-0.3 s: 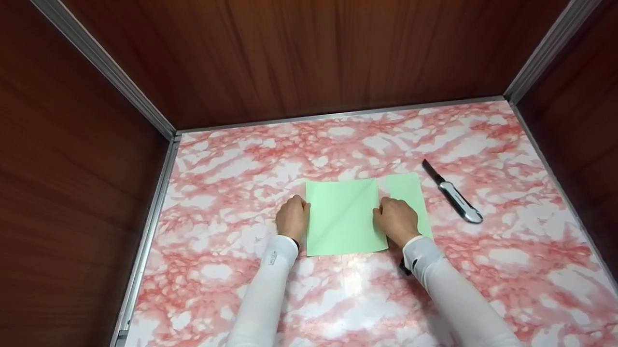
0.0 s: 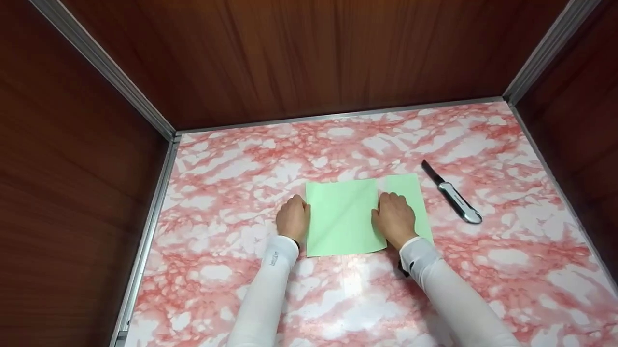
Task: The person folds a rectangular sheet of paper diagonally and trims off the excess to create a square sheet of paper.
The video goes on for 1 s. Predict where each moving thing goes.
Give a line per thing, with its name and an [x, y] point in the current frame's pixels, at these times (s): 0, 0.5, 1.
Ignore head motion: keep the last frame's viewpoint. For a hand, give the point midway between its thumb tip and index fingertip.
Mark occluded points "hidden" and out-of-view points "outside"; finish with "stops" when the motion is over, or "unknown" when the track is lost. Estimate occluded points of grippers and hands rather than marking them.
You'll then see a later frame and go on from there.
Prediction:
left hand: [312, 203] [312, 204] [328, 207]
right hand: [382, 205] [367, 200] [366, 200]

